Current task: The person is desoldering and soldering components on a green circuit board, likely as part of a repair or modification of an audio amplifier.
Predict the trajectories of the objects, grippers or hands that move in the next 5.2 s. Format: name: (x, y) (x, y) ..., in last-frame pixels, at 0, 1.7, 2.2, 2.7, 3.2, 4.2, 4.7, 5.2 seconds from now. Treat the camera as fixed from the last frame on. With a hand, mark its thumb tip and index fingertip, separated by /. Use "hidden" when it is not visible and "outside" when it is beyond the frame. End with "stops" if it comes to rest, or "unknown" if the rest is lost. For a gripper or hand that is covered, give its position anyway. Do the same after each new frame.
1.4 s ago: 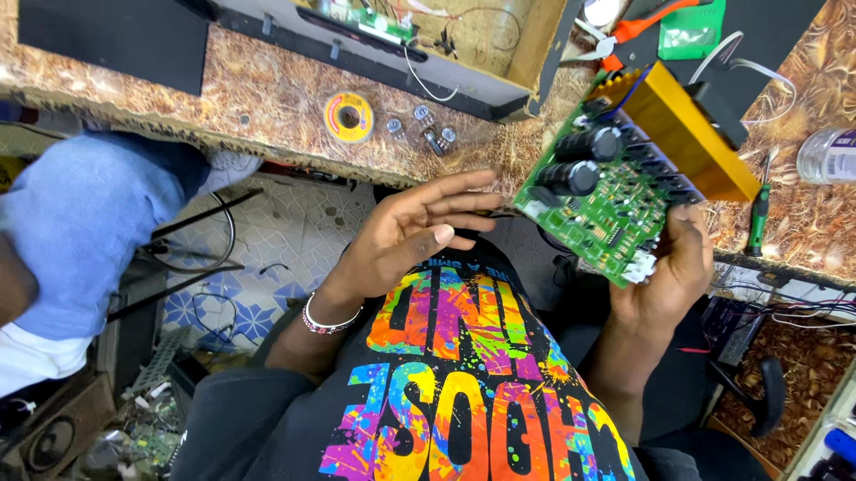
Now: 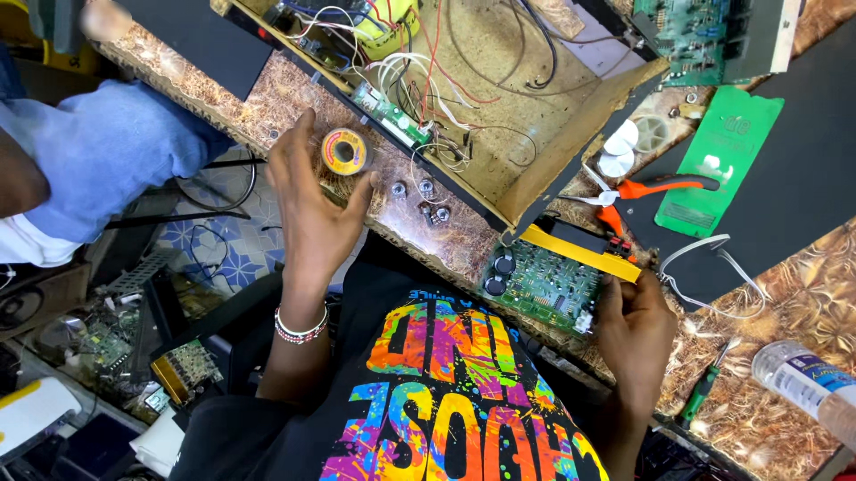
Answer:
green circuit board with gold heatsink: (559, 275) (541, 275) stops
potentiometer with white ribbon cable: (702, 271) (702, 271) (702, 271) (702, 271) (700, 268) (675, 280) (648, 323) (658, 379)
left hand: (224, 150)/(231, 165) (246, 75)/(256, 64) (243, 132)/(249, 127) (338, 149)/(347, 158) (357, 163)/(367, 177) (500, 179)/(506, 195) (515, 179)/(527, 199) (504, 201)/(519, 221)
right hand: (711, 295)/(707, 305) (734, 174)/(717, 164) (754, 306)/(741, 307) (756, 346)/(744, 350) (767, 360)/(756, 364) (734, 372)/(724, 377) (724, 449)/(716, 453) outside

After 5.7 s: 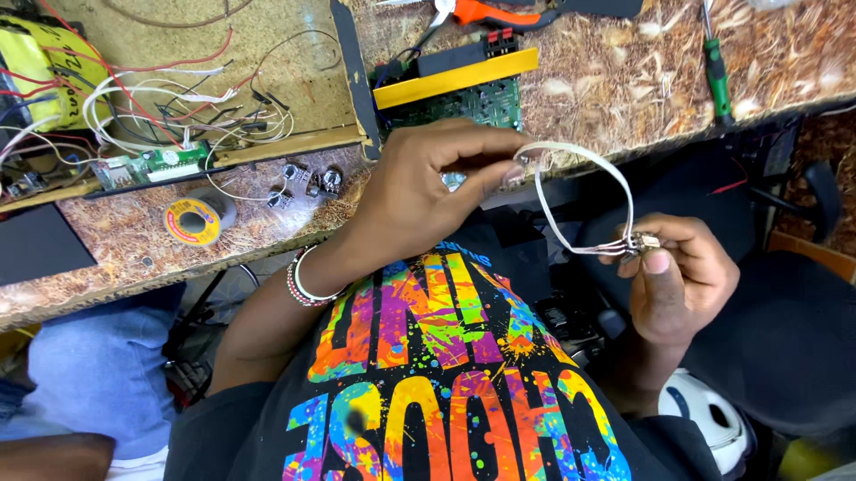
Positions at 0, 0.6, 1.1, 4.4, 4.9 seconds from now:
green circuit board with gold heatsink: (455, 102) (455, 102) (455, 102) (455, 102) (489, 127)
potentiometer with white ribbon cable: (594, 207) (571, 203) (568, 189) (502, 191) (505, 192)
left hand: (306, 127)/(317, 146) (374, 138)/(402, 168) (352, 130)/(381, 159) (377, 150)/(393, 171) (373, 165)/(388, 189)
right hand: (778, 229)/(770, 244) (739, 246)/(744, 266) (784, 219)/(789, 245) (667, 200)/(665, 214) (676, 165)/(673, 184)

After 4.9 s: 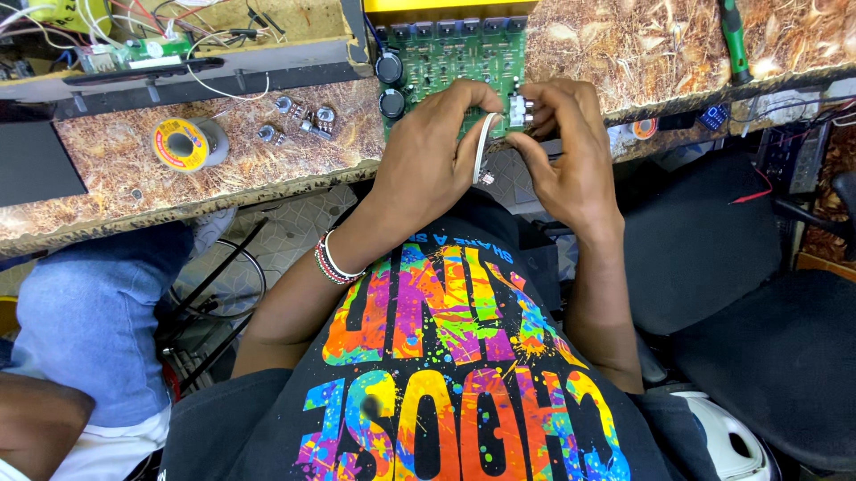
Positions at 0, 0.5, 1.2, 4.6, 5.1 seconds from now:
green circuit board with gold heatsink: (452, 61) (487, 32) (467, 150) (476, 155) (462, 165)
potentiometer with white ribbon cable: (483, 150) (488, 143) (437, 168) (488, 182) (460, 188)
left hand: (334, 107)/(342, 121) (316, 75)/(323, 98) (269, 122)/(267, 148) (316, 146)/(311, 160) (293, 151)/(289, 167)
right hand: (662, 113)/(655, 126) (743, 66)/(735, 84) outside (730, 38)/(716, 56) (698, 26)/(682, 47)

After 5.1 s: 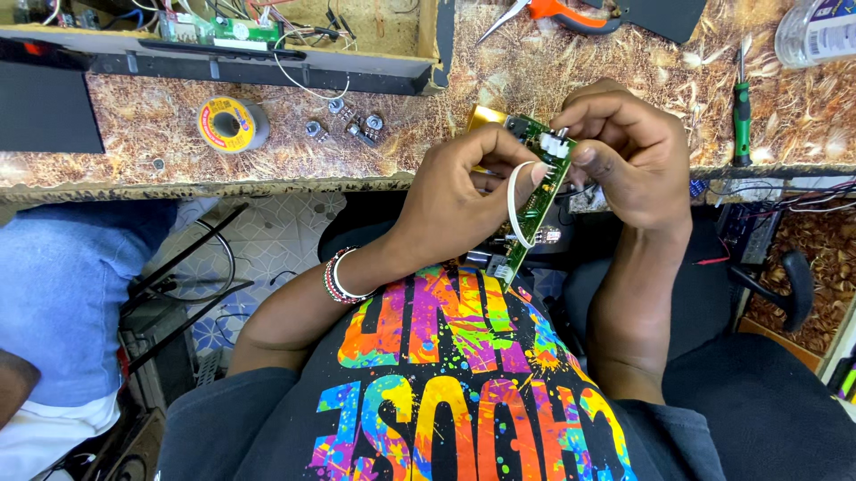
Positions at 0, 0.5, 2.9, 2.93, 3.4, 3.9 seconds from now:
green circuit board with gold heatsink: (528, 190) (519, 203) (514, 199) (511, 197) (518, 205) (539, 238)
potentiometer with white ribbon cable: (519, 211) (513, 217) (507, 210) (502, 205) (503, 220) (534, 219)
left hand: (356, 146)/(364, 162) (351, 131)/(363, 149) (292, 190)/(308, 207) (290, 186)/(306, 202) (322, 155)/(345, 169) (332, 213)/(349, 242)
right hand: (737, 106)/(729, 122) (729, 91)/(725, 109) outside outside outside (305, 26)/(273, 94)

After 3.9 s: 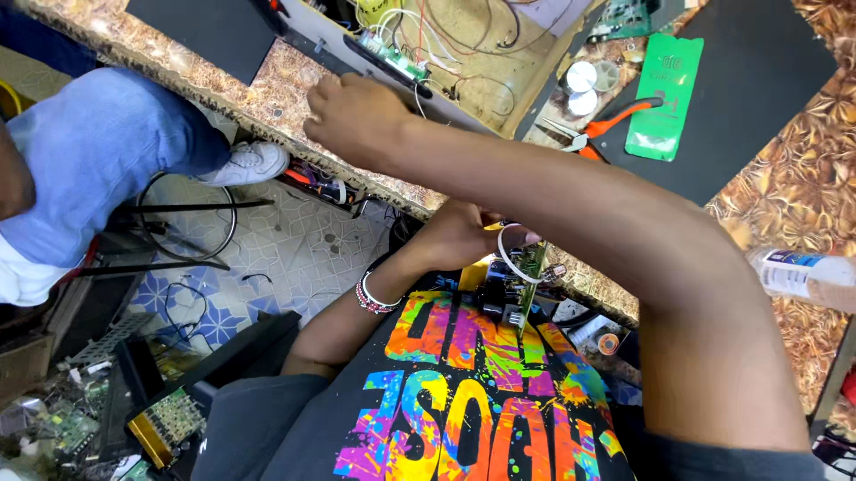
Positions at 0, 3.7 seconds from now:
left hand: (379, 188)/(387, 202) (444, 144)/(460, 155)
right hand: (434, 74)/(399, 91) outside

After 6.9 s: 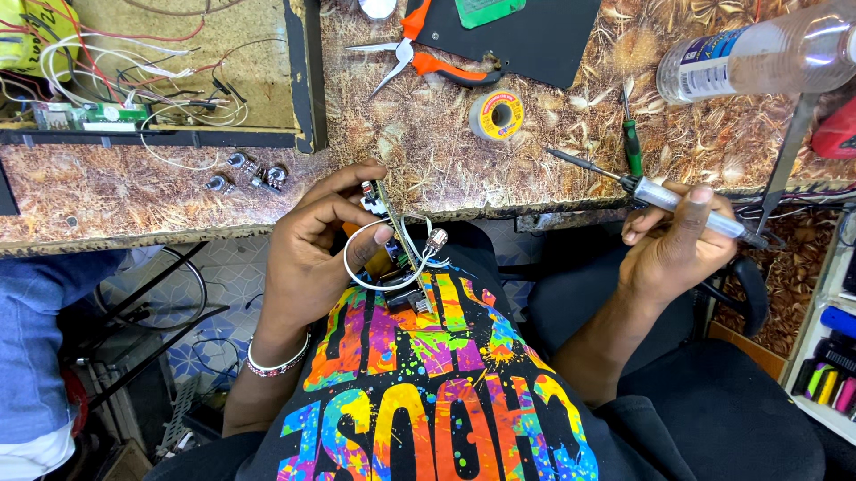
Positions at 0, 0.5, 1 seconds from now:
soldering iron: (662, 198) (659, 211) (548, 217)
right hand: (782, 194)/(774, 208) (787, 200)/(778, 217) (661, 201)/(655, 215)

